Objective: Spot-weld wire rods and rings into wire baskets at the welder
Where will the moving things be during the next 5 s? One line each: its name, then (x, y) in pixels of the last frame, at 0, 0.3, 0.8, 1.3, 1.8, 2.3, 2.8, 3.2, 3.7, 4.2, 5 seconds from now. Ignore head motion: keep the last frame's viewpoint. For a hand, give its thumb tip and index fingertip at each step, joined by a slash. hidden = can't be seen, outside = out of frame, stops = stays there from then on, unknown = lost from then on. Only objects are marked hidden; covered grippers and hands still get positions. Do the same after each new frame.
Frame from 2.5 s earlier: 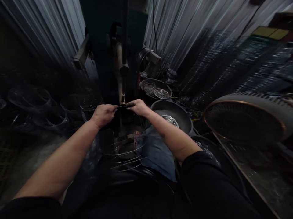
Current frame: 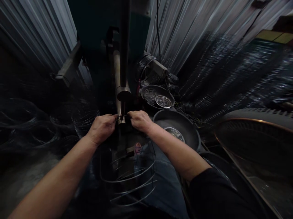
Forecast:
wire basket with long loop handle: (128, 164) (128, 164) (126, 162) (127, 161) (125, 159) (123, 156) (121, 165) (126, 162) (123, 164) (119, 166) (105, 158)
left hand: (116, 120)/(119, 119) (116, 120)/(118, 120) (111, 123)/(111, 120) (110, 124)/(109, 121) (109, 124)/(107, 120) (106, 123)/(103, 119) (94, 129)/(96, 124) (103, 168)/(113, 169) unknown
right hand: (129, 118)/(127, 117) (130, 118)/(128, 117) (129, 118)/(126, 116) (134, 118)/(135, 118) (135, 119)/(136, 117) (132, 119)/(134, 117) (135, 127)/(136, 125) (154, 134)/(155, 131) (166, 134)/(166, 131) (168, 140)/(170, 140) (177, 154)/(171, 149)

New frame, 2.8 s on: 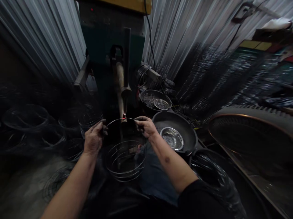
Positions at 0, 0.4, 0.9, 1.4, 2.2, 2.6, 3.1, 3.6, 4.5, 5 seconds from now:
wire basket with long loop handle: (125, 152) (129, 151) (126, 154) (123, 157) (112, 148) (109, 148) (113, 143) (107, 138) (110, 128) (110, 127)
short wire rod: hidden hidden hidden hidden hidden hidden (142, 135) (131, 130) (126, 118) (126, 116)
left hand: (103, 123)/(104, 120) (110, 159)/(118, 160) unknown
right hand: (136, 121)/(137, 120) (152, 126)/(152, 124) (165, 132)/(164, 130) (168, 138)/(169, 138) (175, 149)/(170, 146) (164, 142)/(163, 140) (144, 137)/(144, 138) (132, 130)/(133, 132) (127, 119)/(129, 120) (126, 116)/(129, 117)

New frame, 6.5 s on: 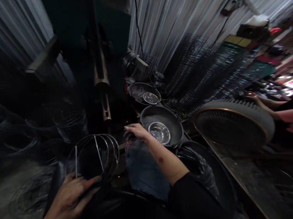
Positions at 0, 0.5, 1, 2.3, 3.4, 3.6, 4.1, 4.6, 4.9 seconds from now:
wire basket with long loop handle: (94, 159) hidden hidden (91, 147) (99, 142) (97, 141) (96, 136) (96, 132) (96, 131)
short wire rod: hidden hidden hidden (112, 131) (114, 134) (112, 130) (108, 123) (106, 116) (105, 114)
right hand: (127, 127)/(126, 130) (155, 135)/(157, 135) (163, 132)/(164, 130) (111, 131)/(113, 133) (113, 135)/(114, 136) (111, 131)/(112, 133) (108, 125)/(109, 127) (106, 117)/(108, 119) (105, 114)/(108, 117)

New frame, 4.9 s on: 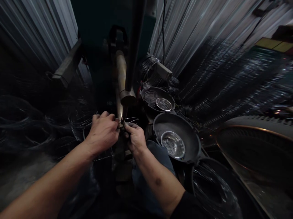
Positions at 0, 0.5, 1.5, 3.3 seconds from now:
wire basket with long loop handle: (107, 134) (105, 134) (111, 135) (81, 125)
left hand: (118, 128)/(117, 126) (118, 125)/(116, 124) (90, 163)/(87, 152) (51, 207)/(47, 206)
right hand: (124, 123)/(126, 126) (115, 144)/(115, 141) (122, 179)/(124, 171) (130, 186)/(126, 186)

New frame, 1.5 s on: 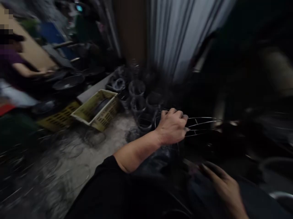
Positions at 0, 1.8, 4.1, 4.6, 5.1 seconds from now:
wire basket with long loop handle: (179, 127) (157, 108) hidden hidden hidden
left hand: (184, 129)/(181, 122) (128, 143)/(126, 141) unknown
right hand: (192, 162)/(193, 159) (179, 179)/(174, 176) unknown

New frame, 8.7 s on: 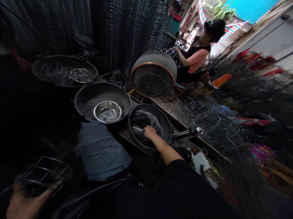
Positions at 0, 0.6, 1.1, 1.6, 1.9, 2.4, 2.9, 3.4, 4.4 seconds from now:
round wire basket frame: hidden hidden hidden (34, 188) (24, 192) outside outside outside outside
U-shaped wire handle: hidden hidden hidden hidden (147, 121) (162, 123) (30, 128) outside outside
right hand: (145, 132)/(144, 131) (150, 125)/(146, 122) (157, 122)/(156, 121) (142, 133)/(141, 130) (147, 129)/(147, 128) (164, 118)/(170, 118) (29, 122)/(48, 118) outside outside

